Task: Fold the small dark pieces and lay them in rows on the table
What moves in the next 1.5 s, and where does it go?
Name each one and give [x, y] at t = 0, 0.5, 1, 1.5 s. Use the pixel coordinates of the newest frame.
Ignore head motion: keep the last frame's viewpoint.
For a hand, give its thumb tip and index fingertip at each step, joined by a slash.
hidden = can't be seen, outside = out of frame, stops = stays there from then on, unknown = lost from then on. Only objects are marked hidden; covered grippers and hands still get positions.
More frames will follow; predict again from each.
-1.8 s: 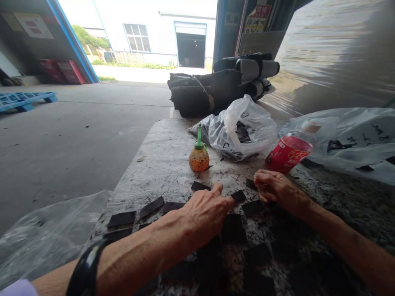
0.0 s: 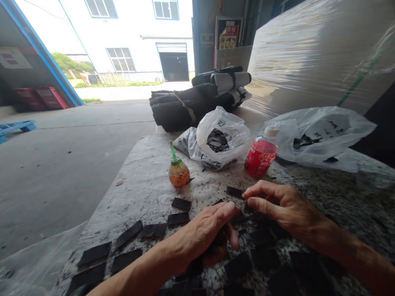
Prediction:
small dark rectangular piece: [235, 192] [246, 197] [259, 203] [250, 200]
left hand: [236, 203]/[243, 220] [264, 182]/[266, 196] [265, 203]/[260, 206] [257, 211]/[256, 198]
right hand: [245, 205]/[242, 206] [249, 193]/[255, 197] [263, 199]/[266, 209] [255, 200]/[259, 205]

